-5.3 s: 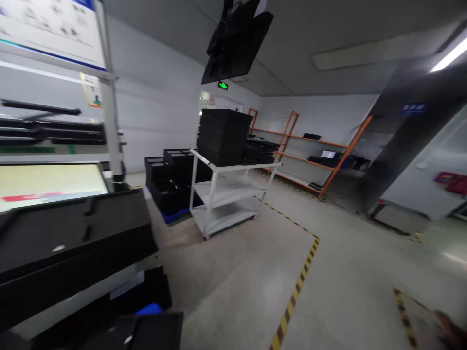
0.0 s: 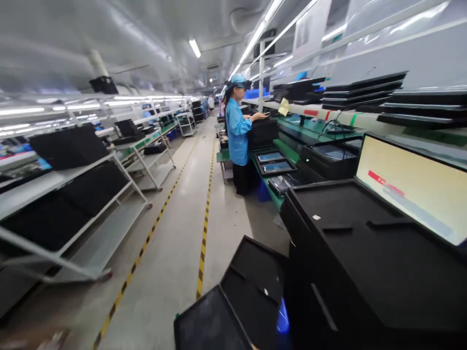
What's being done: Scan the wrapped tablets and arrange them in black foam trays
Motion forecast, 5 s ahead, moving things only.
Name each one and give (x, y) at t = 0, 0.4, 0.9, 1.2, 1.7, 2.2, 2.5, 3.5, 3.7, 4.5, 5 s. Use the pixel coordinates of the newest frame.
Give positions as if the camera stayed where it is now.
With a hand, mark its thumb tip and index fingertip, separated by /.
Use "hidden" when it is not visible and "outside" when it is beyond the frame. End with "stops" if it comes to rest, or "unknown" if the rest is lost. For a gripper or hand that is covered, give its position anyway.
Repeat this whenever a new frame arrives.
stack of plastic-wrapped tablets: hidden hidden hidden (229, 194) (279, 160) (290, 163) (296, 164) stops
handheld barcode scanner: hidden hidden hidden (315, 205) (315, 205) (315, 205) (317, 206) (321, 149) (283, 163) (273, 168) (274, 168)

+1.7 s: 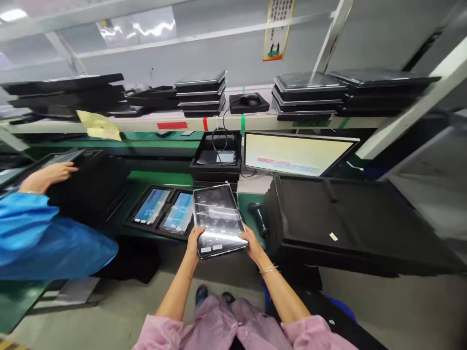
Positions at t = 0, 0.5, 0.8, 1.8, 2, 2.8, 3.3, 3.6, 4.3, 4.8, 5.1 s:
stack of plastic-wrapped tablets: (218, 220) (218, 205) (218, 198) (218, 199) (217, 200) (218, 199) (218, 198) (218, 198) (216, 196) (214, 186) (215, 187)
handheld barcode scanner: (258, 216) (258, 216) (261, 213) (288, 179) (240, 225) (225, 240) (226, 239) (227, 239) (222, 251) (237, 240) (237, 241)
right hand: (241, 235)/(234, 221) (243, 208)/(247, 205) (251, 210)/(255, 209) (257, 184)/(265, 176) (220, 210)/(224, 209) (207, 225)/(214, 225) (209, 225)/(214, 224) (210, 224)/(215, 223) (211, 241)/(212, 235) (224, 230)/(226, 227) (224, 231)/(226, 228)

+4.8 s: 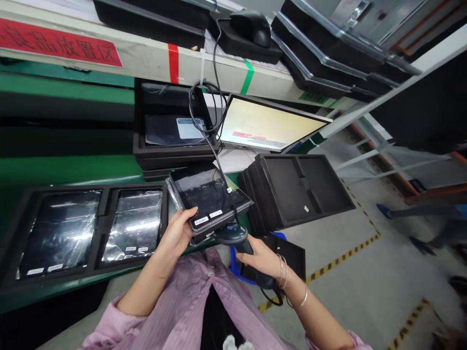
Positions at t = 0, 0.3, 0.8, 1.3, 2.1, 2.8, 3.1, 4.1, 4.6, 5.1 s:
stack of plastic-wrapped tablets: (208, 195) (210, 196) (211, 196) (210, 194) (203, 204) (207, 199) (205, 194) (207, 194) (203, 201) (201, 197)
handheld barcode scanner: (242, 246) (241, 246) (242, 246) (241, 245) (241, 223) (249, 217) (263, 236) (242, 241) (240, 222) (242, 219)
left hand: (197, 208)/(194, 209) (197, 209)/(197, 209) (199, 210)/(200, 208) (198, 209)/(200, 208) (195, 225)/(189, 225) (194, 220)/(185, 218) (191, 212)/(190, 215) (194, 213)/(194, 214) (197, 219)/(197, 219) (187, 206)/(190, 213)
right hand: (239, 255)/(237, 246) (239, 255)/(236, 245) (240, 256)/(236, 246) (239, 256)/(236, 246) (241, 223)/(241, 221) (246, 220)/(243, 216) (258, 244)/(254, 236) (237, 246)/(236, 240) (238, 222)/(237, 219) (238, 221)/(238, 218)

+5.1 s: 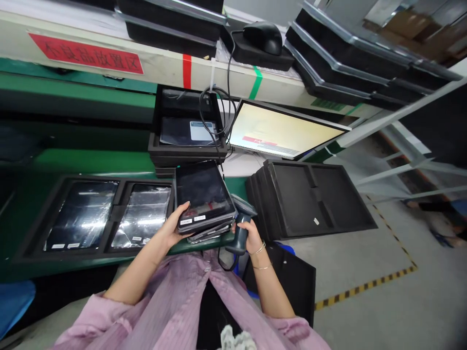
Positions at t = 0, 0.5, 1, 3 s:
handheld barcode scanner: (242, 223) (256, 256) (228, 250) (246, 200)
right hand: (238, 224)/(239, 222) (251, 256)/(250, 250) (226, 261)/(226, 255) (220, 203)/(220, 191)

